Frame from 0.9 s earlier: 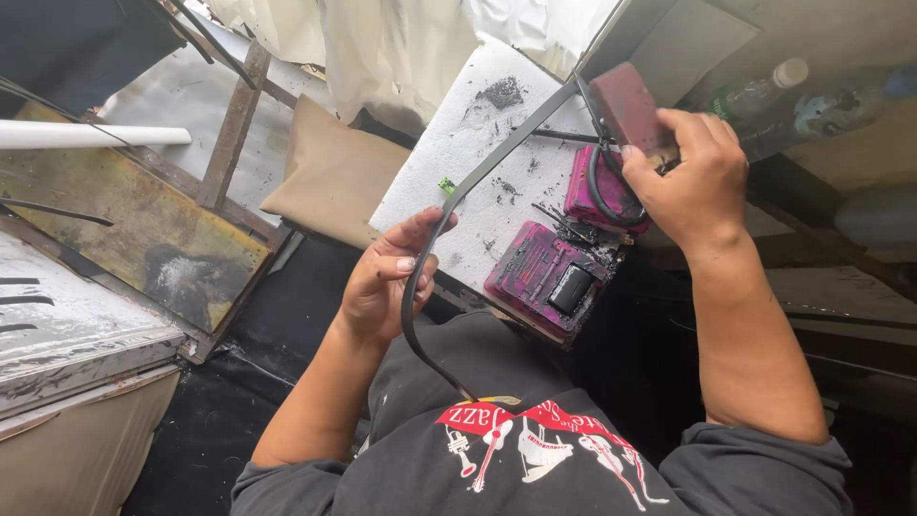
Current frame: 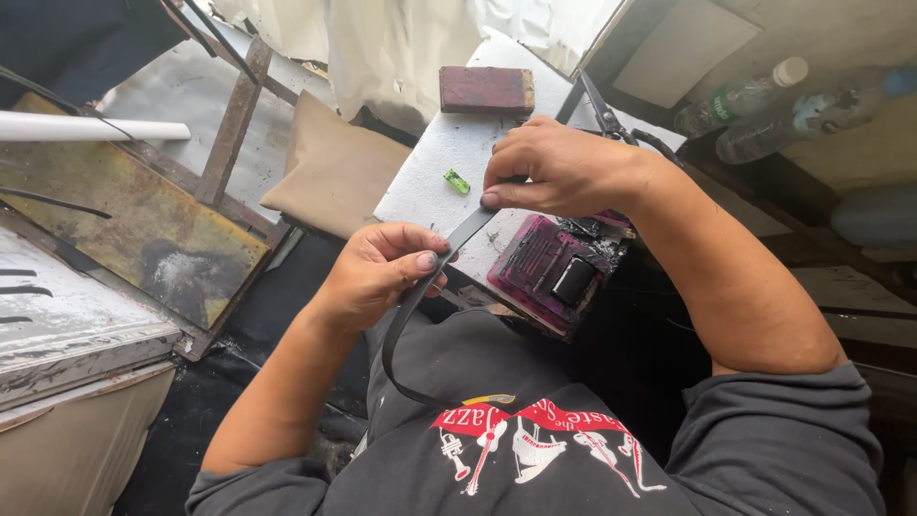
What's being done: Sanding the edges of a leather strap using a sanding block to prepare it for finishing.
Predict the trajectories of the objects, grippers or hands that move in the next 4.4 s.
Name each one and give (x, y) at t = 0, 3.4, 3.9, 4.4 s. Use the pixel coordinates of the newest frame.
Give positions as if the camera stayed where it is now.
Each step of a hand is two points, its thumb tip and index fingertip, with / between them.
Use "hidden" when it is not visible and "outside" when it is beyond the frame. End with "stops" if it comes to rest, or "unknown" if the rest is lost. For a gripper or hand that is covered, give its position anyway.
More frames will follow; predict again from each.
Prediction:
long black leather strap: (461, 232) (470, 190) (470, 202) (459, 179)
right hand: (479, 196)/(500, 204) (785, 330)/(727, 312) (772, 316)/(718, 310) (669, 273)/(640, 247)

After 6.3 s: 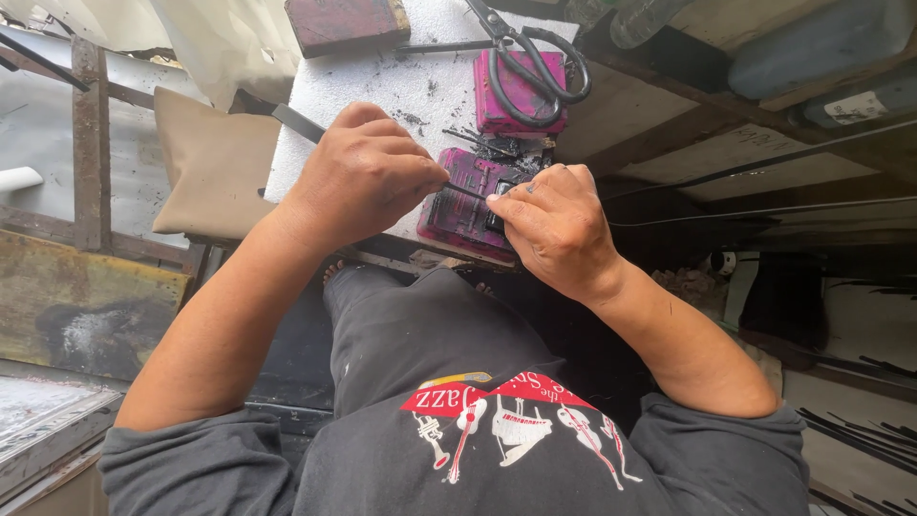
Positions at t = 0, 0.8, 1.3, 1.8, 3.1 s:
long black leather strap: (305, 126) (341, 137) (350, 140) (357, 142) (523, 214)
left hand: (439, 175)/(439, 182) (477, 192)/(478, 197) (487, 193)/(489, 198) (491, 196)/(493, 202) (501, 199)/(496, 206)
right hand: (503, 203)/(493, 210) (545, 209)/(534, 220) (571, 213)/(560, 226) (612, 225)/(604, 239) (746, 271)/(746, 278)

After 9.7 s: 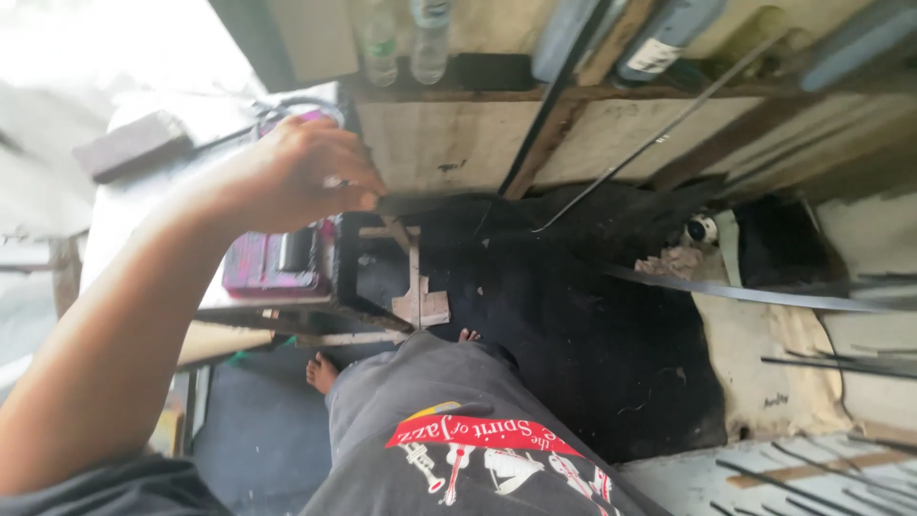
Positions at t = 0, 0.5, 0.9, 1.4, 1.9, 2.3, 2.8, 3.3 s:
long black leather strap: hidden hidden hidden outside (914, 158) (774, 190) (796, 163) (792, 121)
left hand: (380, 202)/(381, 198) (498, 228)/(492, 231) (546, 248)/(547, 242) (655, 214)/(630, 211) outside outside outside outside

